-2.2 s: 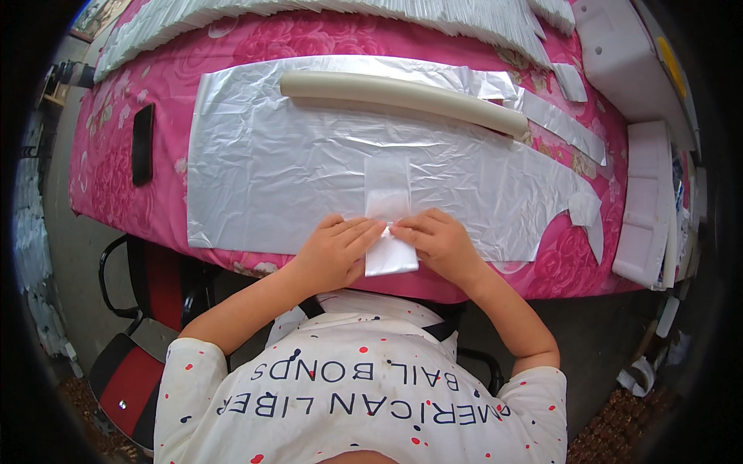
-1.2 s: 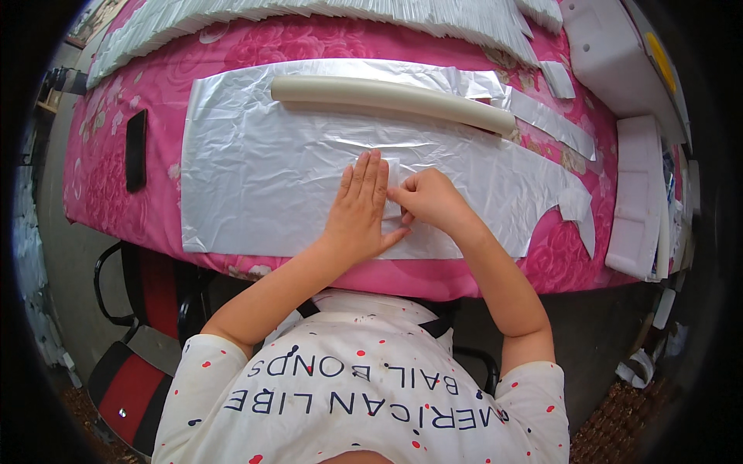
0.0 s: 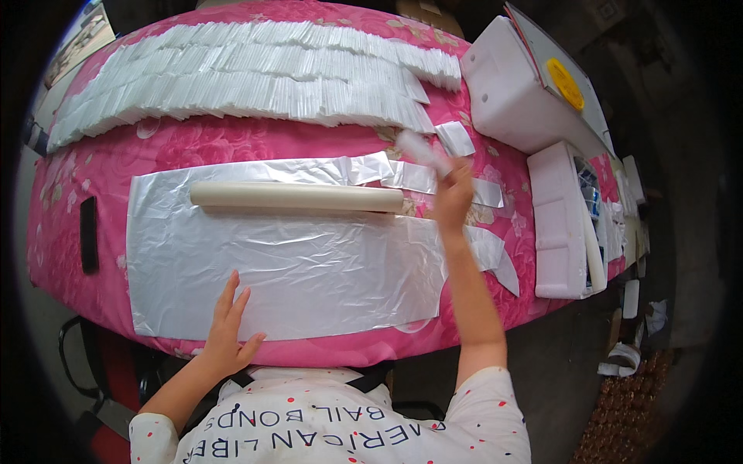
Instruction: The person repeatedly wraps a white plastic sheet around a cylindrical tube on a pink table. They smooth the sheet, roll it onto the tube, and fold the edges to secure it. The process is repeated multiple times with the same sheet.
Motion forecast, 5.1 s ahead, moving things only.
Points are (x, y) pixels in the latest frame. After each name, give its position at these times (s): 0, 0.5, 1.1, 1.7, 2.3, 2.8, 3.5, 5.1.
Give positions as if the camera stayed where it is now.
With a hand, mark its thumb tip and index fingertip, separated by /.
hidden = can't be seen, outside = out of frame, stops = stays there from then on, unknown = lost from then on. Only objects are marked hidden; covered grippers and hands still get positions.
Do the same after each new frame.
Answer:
cream cylindrical tube: (296, 196) (296, 196) (304, 241) (339, 252) (346, 268) stops
white plastic bag: (423, 152) (459, 136) stops
white plastic bag: (290, 249) (290, 249) (290, 249) (290, 249) (309, 256) (315, 263) (287, 264) (272, 250)
left hand: (262, 337)/(250, 290) (278, 334)/(277, 294) (318, 296)/(314, 243) (349, 310)/(354, 262) (360, 329)/(362, 288) (366, 327)/(367, 288) (243, 283)/(248, 282) (329, 291)/(326, 252)
right hand: (436, 175)/(438, 162) (435, 166)/(437, 141) (352, 333)/(352, 293) (494, 269)/(508, 254) (503, 259)/(506, 248) (495, 255)/(502, 255) (325, 359)/(328, 330) (387, 163)/(375, 159)

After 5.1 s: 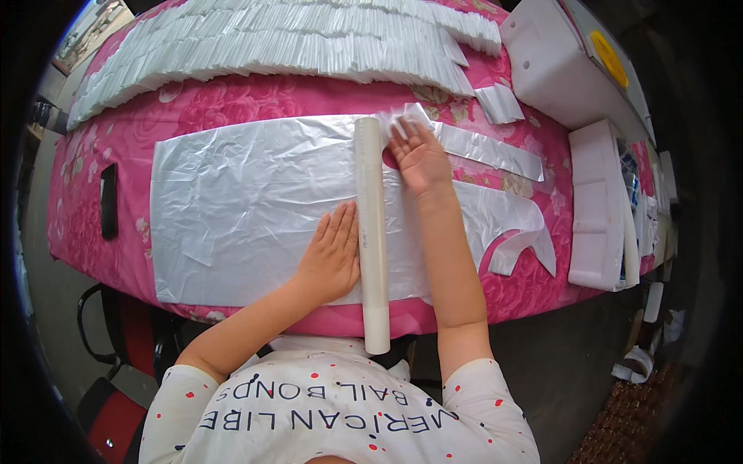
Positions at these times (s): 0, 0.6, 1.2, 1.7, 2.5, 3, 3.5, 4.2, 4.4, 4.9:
cream cylindrical tube: (371, 232) (371, 232) (371, 232) (371, 232) (355, 239) (223, 243) (184, 233) (233, 189) (247, 214) (276, 262)
white plastic bag: (296, 209) (292, 210) (281, 197) (272, 208) (265, 219) (210, 225) (190, 216) (246, 164) (259, 185) (284, 248)
left hand: (356, 255)/(355, 214) (359, 256)/(359, 214) (367, 258)/(360, 214) (295, 261)/(278, 222) (228, 251)/(238, 238) (186, 292)/(187, 275) (214, 318)/(178, 294) (230, 285)/(230, 263) (252, 316)/(259, 280) (244, 311)/(262, 325)
right hand: (423, 123)/(410, 119) (448, 94)/(450, 68) (205, 246)/(206, 176) (501, 118)/(521, 105) (354, 291)/(345, 239) (233, 268)/(218, 235) (164, 238)/(156, 195) (185, 184)/(213, 152) (209, 174)/(234, 142) (306, 166)/(322, 156)

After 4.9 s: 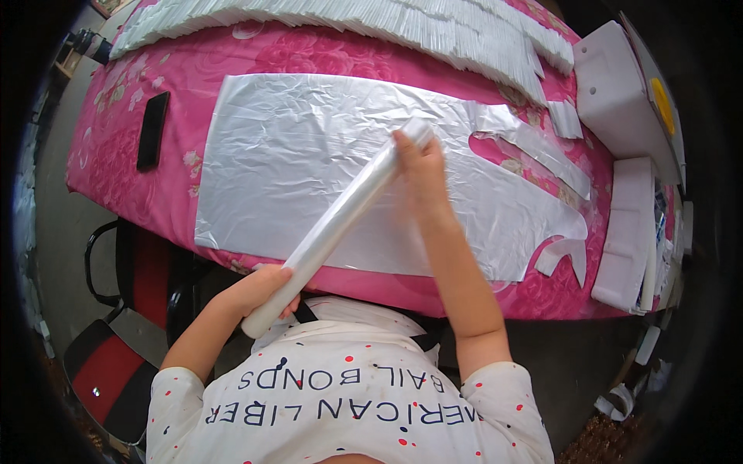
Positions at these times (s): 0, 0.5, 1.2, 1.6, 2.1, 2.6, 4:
cream cylindrical tube: (339, 223) (331, 243) (307, 294) (367, 246) (391, 231) (428, 207) (428, 134)
white plastic bag: (352, 209) (352, 220) (480, 192) (430, 190) (426, 180) (404, 193) (402, 202)
left hand: (295, 268)/(307, 287) (285, 297)/(301, 303) (252, 329)/(257, 325) (312, 258)/(317, 228) (377, 317)/(403, 266) (389, 324)/(407, 271) (362, 298)/(383, 289)
right hand: (397, 131)/(407, 126) (416, 153)/(410, 156) (545, 141)/(545, 145) (482, 127)/(483, 127) (469, 110)/(470, 103) (441, 231)/(443, 200) (416, 256)/(392, 234)

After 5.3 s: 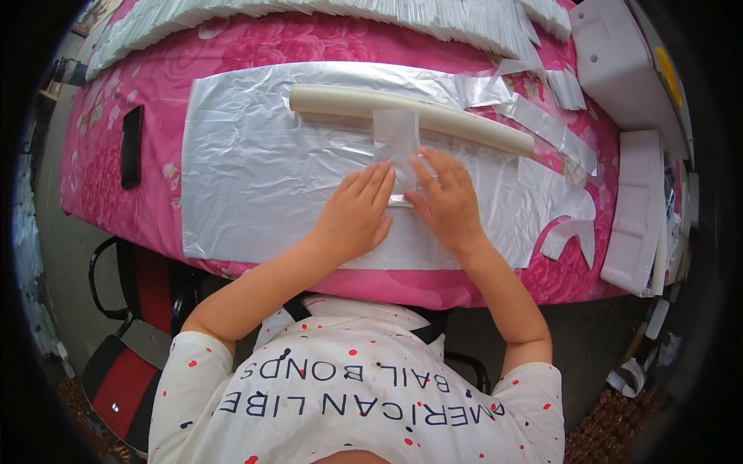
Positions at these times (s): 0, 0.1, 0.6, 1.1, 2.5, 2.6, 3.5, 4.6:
white plastic bag: (396, 159) (397, 159) (387, 214) (390, 193) (290, 291) (297, 293) (581, 78) (382, 209)
left hand: (385, 217)/(392, 171) (380, 206)/(391, 169) (354, 253)/(382, 229) (373, 202)/(361, 160) (273, 293)/(290, 255) (281, 295)/(287, 248) (308, 244)/(299, 185) (372, 186)/(372, 195)
right hand: (414, 192)/(417, 160) (416, 193)/(404, 165) (408, 238)/(396, 227) (406, 197)/(411, 215) (330, 302)/(320, 266) (316, 302)/(298, 278) (619, 92)/(621, 90) (408, 221)/(404, 219)

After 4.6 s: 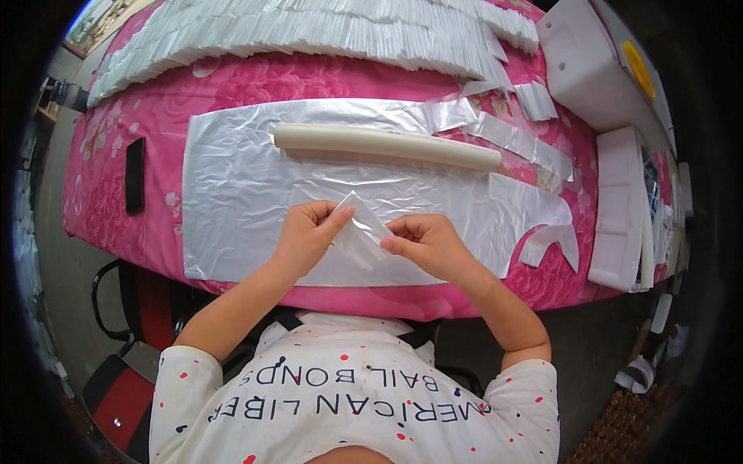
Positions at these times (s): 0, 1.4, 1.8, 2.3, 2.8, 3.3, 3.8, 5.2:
cream cylindrical tube: (389, 144) (389, 144) (368, 188) (382, 212) (400, 220) (409, 225) (416, 227) (407, 224)
white plastic bag: (362, 231) (538, 102) stops
white plastic bag: (342, 186) (342, 186) (342, 186) (342, 186) (342, 186) (383, 200) (376, 205) (339, 189)
left hand: (350, 211)/(352, 219) (346, 248)/(350, 216) (354, 254)/(349, 200) (400, 257)/(405, 204) (413, 278)/(418, 223) (421, 282)/(430, 237) (400, 250)/(403, 238) (392, 240)/(394, 199)
right hand: (383, 240)/(381, 238) (406, 205)/(411, 171) (400, 241)/(408, 203) (532, 234)/(546, 212) (460, 242)/(467, 210) (559, 233)/(563, 226) (390, 289)/(392, 282) (408, 129)/(409, 142)

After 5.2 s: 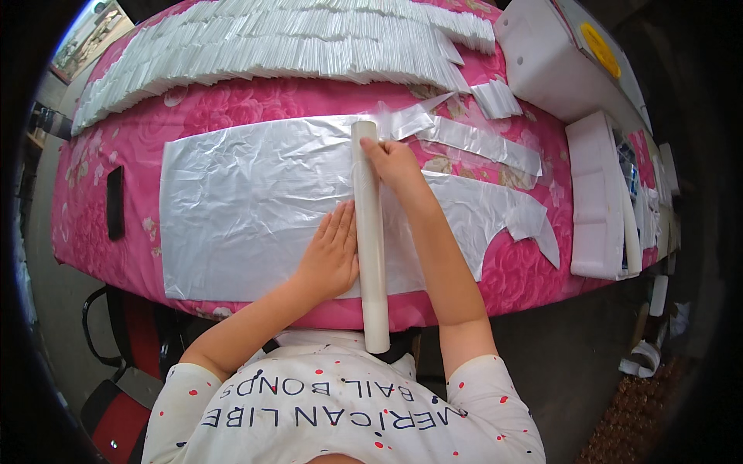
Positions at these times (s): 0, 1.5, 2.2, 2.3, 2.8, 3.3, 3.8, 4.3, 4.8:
cream cylindrical tube: (370, 235) (369, 238) (232, 252) (215, 253) (175, 240) (207, 226) (270, 257) (263, 284) (264, 298)
white plastic bag: (302, 206) (278, 205) (228, 210) (220, 215) (196, 216) (247, 182) (297, 231) (291, 257) (335, 214)
left hand: (355, 252)/(354, 212) (342, 158)/(344, 145) (175, 253)/(180, 238) (173, 286)/(176, 271) (216, 318)/(181, 295) (200, 316)/(245, 286) (254, 326)/(264, 319) (240, 348)/(267, 347) (236, 357)/(262, 352)
right hand: (362, 141)/(367, 155) (387, 245)/(384, 213) (209, 306)/(195, 284) (219, 283)/(205, 259) (169, 255)/(162, 213) (184, 198)/(201, 173) (303, 157)/(311, 149) (321, 177)/(321, 179) (371, 149)/(372, 154)

